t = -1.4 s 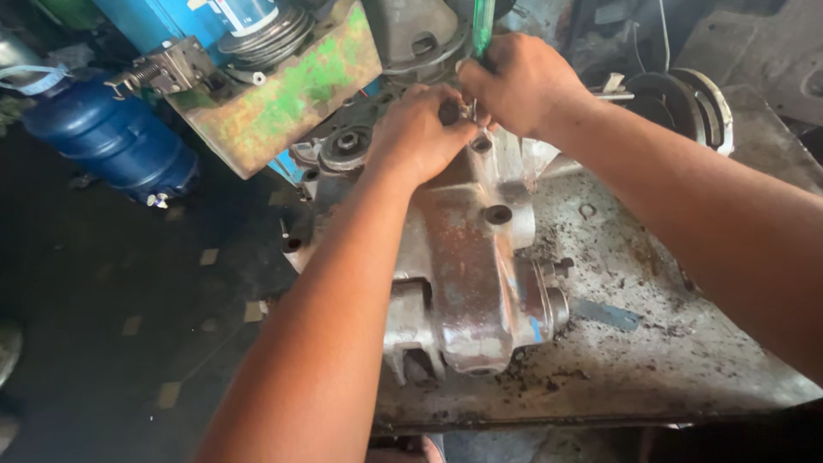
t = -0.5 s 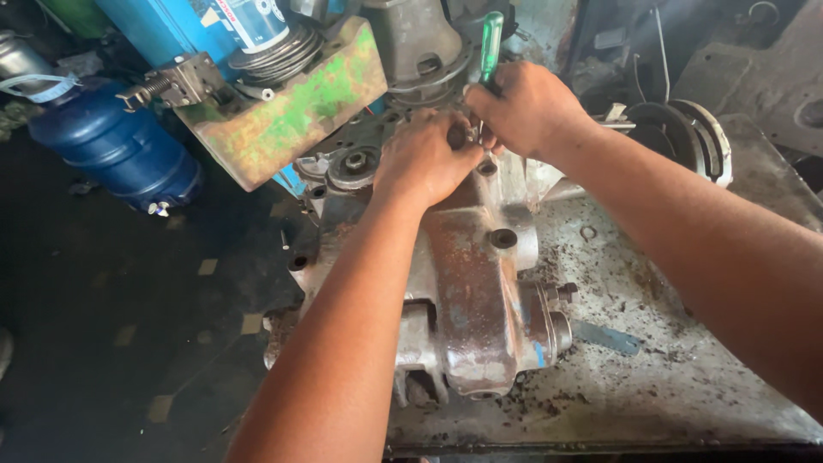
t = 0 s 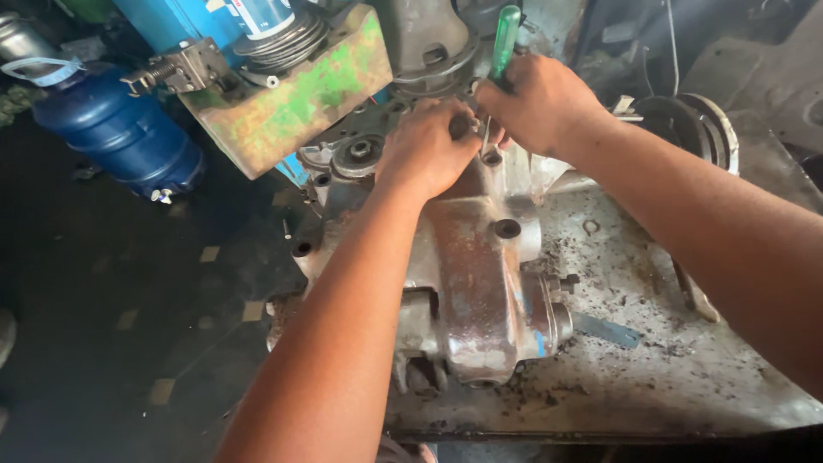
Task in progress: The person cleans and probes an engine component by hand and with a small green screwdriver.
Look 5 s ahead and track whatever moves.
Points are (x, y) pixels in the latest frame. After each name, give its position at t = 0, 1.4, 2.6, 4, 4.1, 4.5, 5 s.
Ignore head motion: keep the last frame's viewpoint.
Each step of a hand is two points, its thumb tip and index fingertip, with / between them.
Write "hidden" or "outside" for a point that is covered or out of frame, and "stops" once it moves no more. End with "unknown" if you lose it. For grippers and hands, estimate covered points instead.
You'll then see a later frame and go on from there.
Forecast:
green-handled screwdriver: (496, 81) (503, 85) (521, 86) (515, 94) (521, 90) (530, 96) (541, 98)
right hand: (484, 95)/(507, 119) (489, 75)/(521, 101) (503, 82)/(504, 116) (495, 96)/(499, 135) (500, 90)/(500, 129) (509, 92)/(500, 131) (513, 89)/(509, 124)

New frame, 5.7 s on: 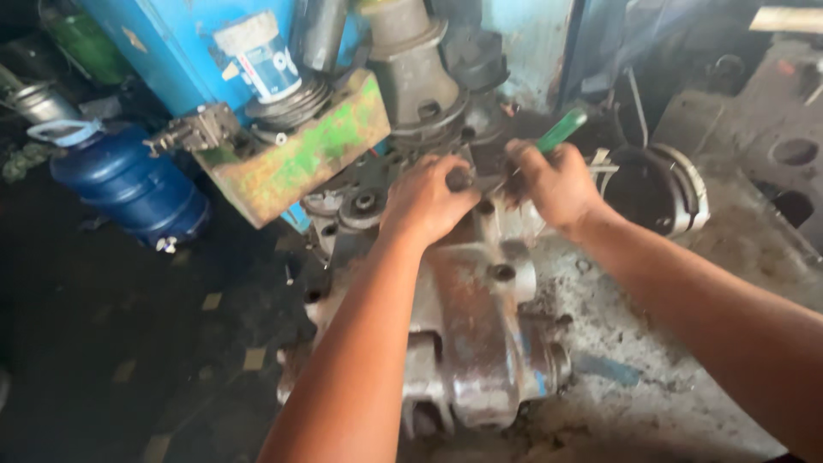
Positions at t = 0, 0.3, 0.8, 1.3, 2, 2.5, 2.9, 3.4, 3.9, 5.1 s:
green-handled screwdriver: (538, 150) (512, 151) (509, 145) (511, 151) (522, 148) (515, 155) (522, 159) (523, 158) (504, 178) (531, 141)
right hand: (512, 140)/(502, 169) (491, 150)/(497, 189) (492, 145)/(496, 183) (490, 148)/(500, 174) (501, 144)/(501, 174) (497, 151)/(500, 191) (499, 155)/(494, 185) (498, 153)/(495, 189) (487, 179)/(500, 214) (524, 129)/(518, 137)

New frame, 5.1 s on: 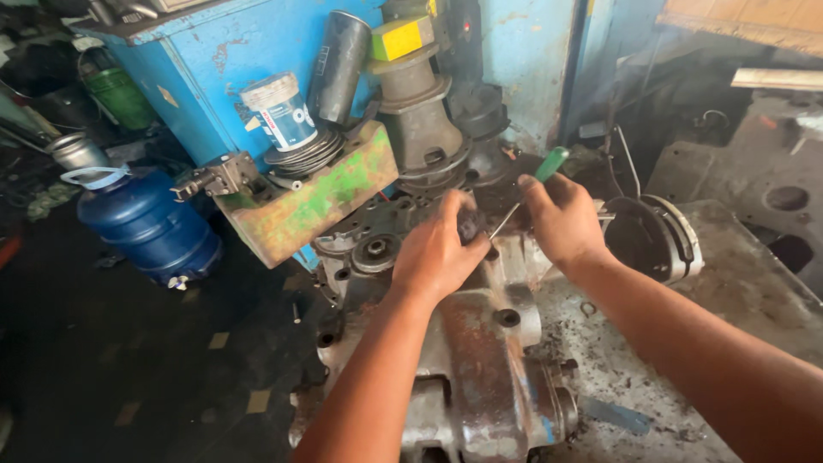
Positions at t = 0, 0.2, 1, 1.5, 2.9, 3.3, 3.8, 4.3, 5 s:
green-handled screwdriver: (531, 188) (537, 184) (522, 207) (518, 229) (512, 196) (499, 220) (523, 185) (499, 219) (507, 192)
purple-grey rag: hidden hidden (461, 206) (490, 232) (498, 252) stops
left hand: (483, 238)/(466, 207) (497, 261)/(486, 231) (453, 209)/(430, 204) (495, 243)/(474, 227) (487, 256)/(484, 253) (478, 245)/(472, 234) (485, 256)/(480, 252) (478, 237)/(474, 236) (484, 248)/(475, 230)
right hand: (524, 177)/(519, 183) (534, 171)/(525, 180) (500, 215)/(508, 206) (509, 245)/(511, 227) (503, 175)/(520, 167) (486, 222)/(506, 200) (516, 172)/(527, 167) (487, 214)/(507, 196) (497, 180)/(499, 169)

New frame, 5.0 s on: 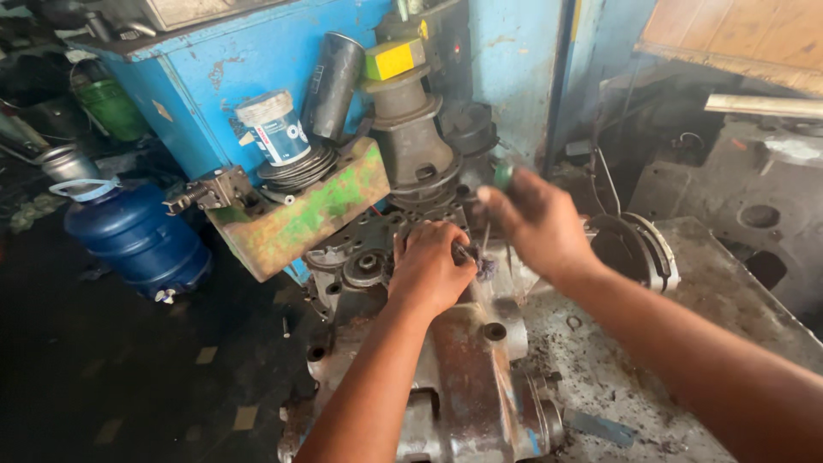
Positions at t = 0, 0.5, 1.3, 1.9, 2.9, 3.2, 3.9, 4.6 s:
green-handled screwdriver: (494, 206) (480, 212) (469, 230) (474, 224) (486, 224) (474, 238) (477, 232) (480, 226)
left hand: (473, 260)/(463, 242) (480, 252)/(474, 241) (480, 252)/(472, 248) (480, 259)/(472, 255) (476, 263)/(464, 242) (484, 267)/(467, 235) (488, 266)/(464, 239) (488, 262)/(469, 232)
right hand: (484, 195)/(486, 184) (468, 200)/(486, 196) (412, 197)/(434, 204) (401, 181)/(443, 185) (468, 152)/(483, 192) (430, 169)/(441, 200) (459, 161)/(462, 186) (448, 166)/(453, 189)

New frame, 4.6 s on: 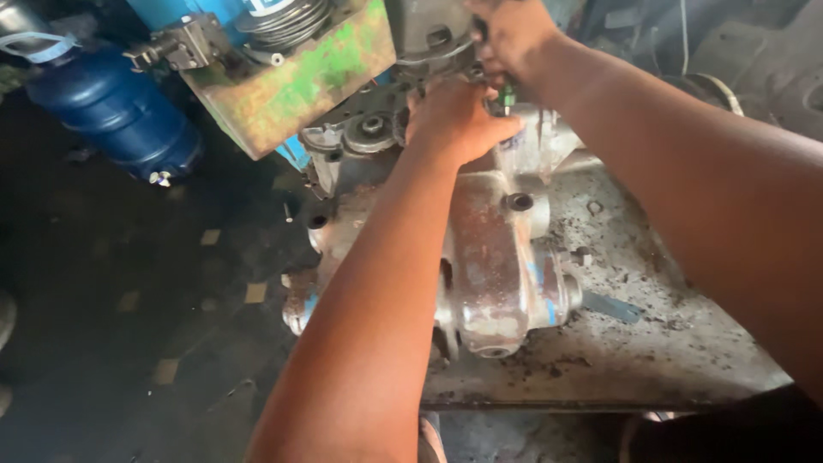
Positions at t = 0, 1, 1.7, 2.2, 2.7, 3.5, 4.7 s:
green-handled screwdriver: (508, 93) (515, 94) (514, 85) (523, 54) (512, 66) (527, 75) (537, 94)
left hand: (516, 133)/(494, 100) (517, 133)/(496, 93) (507, 128)/(499, 110) (501, 120)/(488, 113) (499, 119)/(494, 114) (496, 118)/(495, 111) (501, 128)/(474, 110)
right hand: (474, 7)/(478, 41) (494, 6)/(496, 41) outside/(488, 18) outside outside/(479, 3) outside/(524, 27) (527, 5)/(515, 34)

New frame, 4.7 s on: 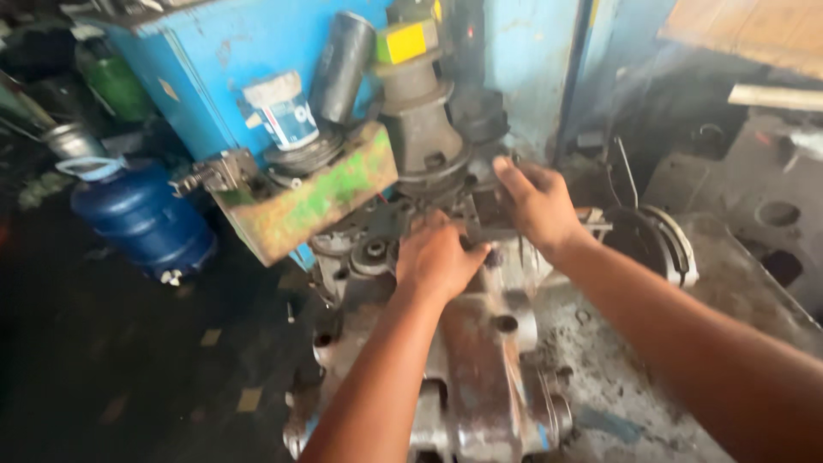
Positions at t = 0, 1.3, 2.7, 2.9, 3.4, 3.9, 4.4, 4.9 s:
green-handled screwdriver: (518, 225) (512, 214) (547, 255) (554, 255) (572, 316) (571, 298) (595, 291) (581, 317)
purple-grey rag: (492, 257) (390, 259) (386, 261) (385, 261) (385, 263) (387, 256) (463, 247) (470, 234)
rusty cast-metal engine housing: (447, 346) (447, 346) (447, 346) (447, 346) (447, 346) (457, 351) (485, 369) (463, 359)
left hand: (489, 250)/(465, 233) (475, 236)/(473, 234) (470, 239)/(465, 239) (471, 235)/(465, 235) (472, 233)/(463, 236) (476, 231)/(463, 234) (554, 265)/(548, 266) (537, 271)/(530, 273)
right hand: (503, 160)/(497, 178) (523, 132)/(512, 169) (526, 243)/(528, 267) (537, 250)/(541, 273) (579, 334)/(554, 310) (555, 313)/(548, 281) (569, 283)/(557, 289) (563, 304)/(557, 303)

